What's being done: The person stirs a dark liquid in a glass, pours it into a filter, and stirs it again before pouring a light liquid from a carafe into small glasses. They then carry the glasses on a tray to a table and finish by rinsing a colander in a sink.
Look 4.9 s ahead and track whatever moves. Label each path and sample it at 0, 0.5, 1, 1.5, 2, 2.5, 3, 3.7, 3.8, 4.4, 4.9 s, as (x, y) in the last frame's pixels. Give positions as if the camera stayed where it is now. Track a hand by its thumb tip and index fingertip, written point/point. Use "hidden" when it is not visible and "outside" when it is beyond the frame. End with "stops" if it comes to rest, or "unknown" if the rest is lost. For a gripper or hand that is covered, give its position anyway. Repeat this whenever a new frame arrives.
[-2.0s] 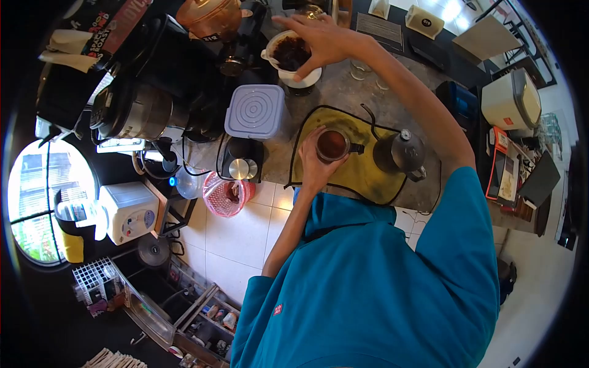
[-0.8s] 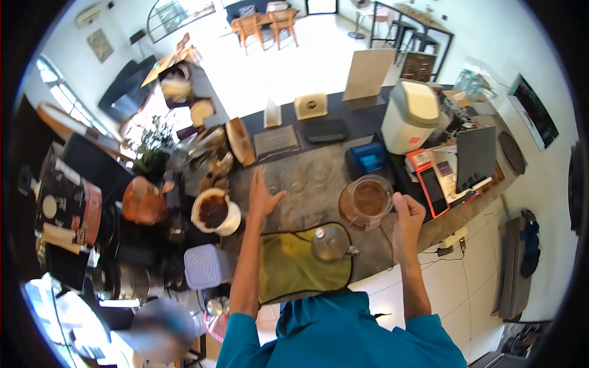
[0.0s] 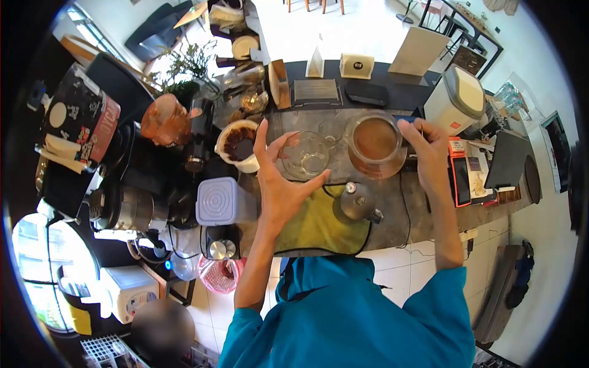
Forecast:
glass carafe with black handle: (376, 144) (354, 158) (354, 154) (359, 149) (373, 137) (403, 140) (411, 150) (402, 147) (398, 143) (379, 143) (379, 147)
small clear glass: (304, 155) (304, 176) (312, 171) (319, 167) (310, 149) (304, 141) (300, 141) hidden hidden hidden hidden
small clear glass: (330, 133) (330, 133) (330, 133) (330, 133) (330, 133) (330, 133) (330, 133) (334, 128) (335, 131) (340, 154) (340, 151)
left hand: (325, 171)/(266, 121) (329, 202)/(264, 135) (333, 198)/(272, 132) (341, 191)/(285, 124) (331, 166)/(290, 112) (314, 149)/(308, 123) (315, 148)/(307, 121) (339, 145)/(329, 112) (343, 149)/(331, 109) (349, 176)/(330, 104) (347, 179)/(328, 106)
right hand: (401, 123)/(415, 147) (350, 132)/(367, 131) (344, 137)/(358, 119) (352, 133)/(369, 121) (389, 113)/(405, 132) (424, 125)/(430, 140) (432, 137)/(440, 154) (414, 125)/(421, 143) (409, 120)/(419, 139) (366, 120)/(391, 117) (355, 128)/(366, 108)

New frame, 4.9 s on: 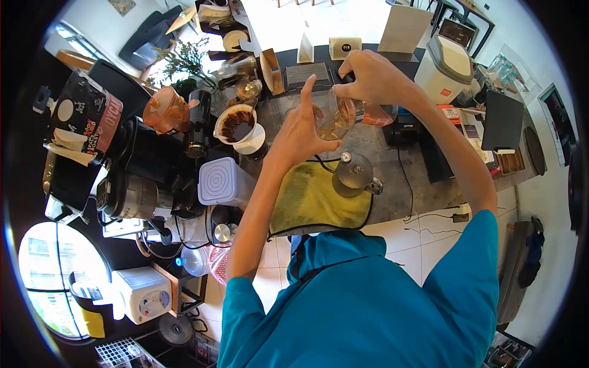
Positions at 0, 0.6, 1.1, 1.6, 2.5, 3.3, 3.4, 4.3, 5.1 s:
glass carafe with black handle: (364, 109) (367, 105) (370, 105) (365, 101) (399, 124) (412, 134) (417, 129) (382, 136) (360, 137)
small clear glass: (348, 108) (348, 108) (348, 108) (348, 108) (348, 108) (358, 102) (361, 95) (337, 140) (337, 141)
left hand: (338, 144)/(312, 77) (339, 139)/(323, 74) (344, 136)/(326, 74) (343, 133)/(323, 75) (330, 131)/(327, 99) (363, 115)/(359, 79) (368, 109)/(360, 68) (345, 168)/(314, 79) (347, 172)/(316, 80)
right hand: (337, 92)/(348, 75) (341, 87)/(345, 69) (342, 88)/(350, 73) (355, 83)/(375, 83) (420, 116)/(430, 134) (437, 131)/(442, 151) (442, 124)/(448, 146) (372, 101)/(399, 102) (346, 111)/(363, 95)

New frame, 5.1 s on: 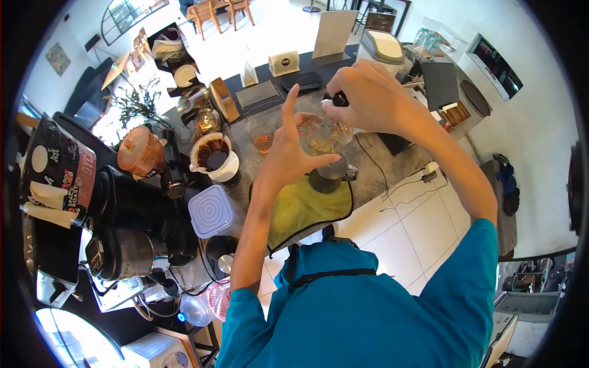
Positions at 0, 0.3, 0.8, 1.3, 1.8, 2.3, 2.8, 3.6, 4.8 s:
white coffee dripper with filter: (214, 155) (214, 155) (214, 155) (214, 155) (214, 155) (214, 155) (214, 155) (214, 155) (251, 160)
glass carafe with black handle: (348, 121) (352, 108) (365, 92) (372, 79) (391, 141) (335, 203) (310, 203) (271, 204) (271, 204)
small clear glass: (319, 136) (331, 123) (350, 101) (342, 94) (328, 111) (318, 117) (307, 124) stops
left hand: (338, 157)/(296, 88) (344, 143)/(302, 78) (363, 115)/(321, 67) (350, 106)/(319, 63) (333, 120)/(326, 89) (320, 131)/(313, 104) (290, 165)/(279, 134) (263, 233)/(259, 225) (279, 223)/(251, 206)
right hand: (331, 105)/(339, 91) (337, 93)/(343, 81) (351, 85)/(361, 80) (377, 65)/(382, 78) (404, 130)/(414, 142) (351, 193)/(362, 201) (296, 204)/(297, 208) (218, 178)/(230, 121) (246, 191)/(269, 123)

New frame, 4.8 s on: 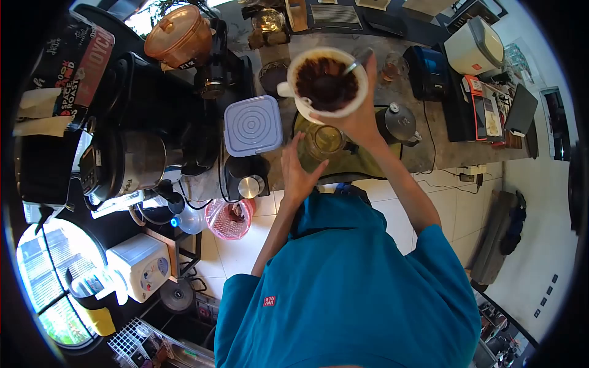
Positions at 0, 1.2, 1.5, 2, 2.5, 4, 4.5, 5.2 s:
white coffee dripper with filter: (327, 83) (344, 130) stops
glass carafe with black handle: (325, 140) (332, 152) (324, 152) (329, 149) (326, 151) hidden hidden hidden
metal spoon: (352, 67) (360, 115) (354, 129) (364, 124) (328, 63) (284, 64) stops
dark gooseneck kettle: (397, 124) (397, 124) (397, 124) (397, 124) (397, 124) (445, 121) (431, 124) (418, 146)
left hand: (324, 161)/(299, 133) (341, 170)/(305, 125) (346, 165)/(319, 120) (343, 158)/(330, 120) (333, 157)/(322, 132) (304, 137)/(312, 125) (307, 136)/(313, 129) (302, 139)/(310, 129)
right hand: (310, 118)/(370, 52) (370, 112)/(363, 105) (362, 126)/(361, 122) (393, 117)/(387, 114) (368, 46)/(359, 52) (466, 121)/(471, 144) (444, 122)/(464, 140) (433, 145)/(456, 150)

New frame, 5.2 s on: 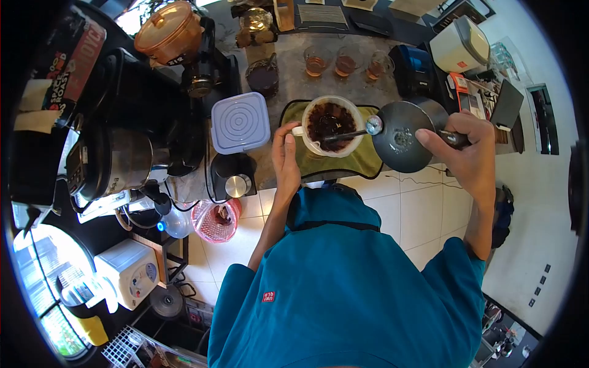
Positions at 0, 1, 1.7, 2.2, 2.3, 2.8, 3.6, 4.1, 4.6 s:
dark gooseneck kettle: (408, 135) (396, 103) (423, 139) (400, 103) (393, 107) (423, 125) (414, 137) (419, 107) (407, 132)
right hand: (421, 136)/(444, 140) (411, 103)/(435, 113) (435, 143)/(461, 154) (411, 101)/(432, 107) (406, 103)/(427, 107) (435, 123)/(459, 134) (427, 135)/(456, 144) (427, 100)/(446, 100) (411, 132)/(434, 112)

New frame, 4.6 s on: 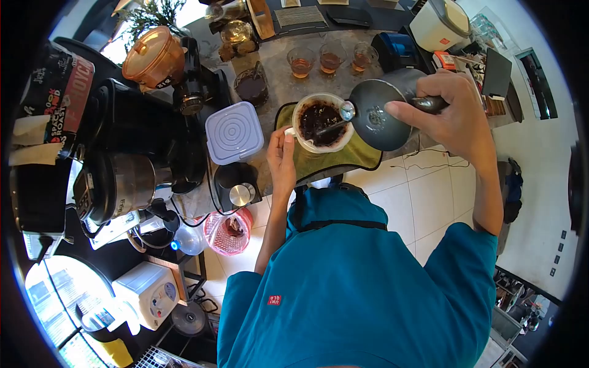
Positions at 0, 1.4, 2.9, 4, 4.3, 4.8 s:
dark gooseneck kettle: (385, 112) (397, 114) (405, 130) stops
round dark serving tray: hidden (513, 101) (513, 101) (513, 101) (513, 102) (511, 129)
left hand: (290, 135)/(293, 127) (321, 167)/(299, 139) (504, 189)/(500, 191) (531, 149)/(530, 153) (522, 141)/(522, 142) (521, 169)/(520, 168)
right hand: (395, 114)/(416, 90) (427, 109)/(417, 116) (497, 217)/(492, 218) (519, 153)/(517, 153) (518, 117)/(519, 125) (519, 147)/(515, 145)

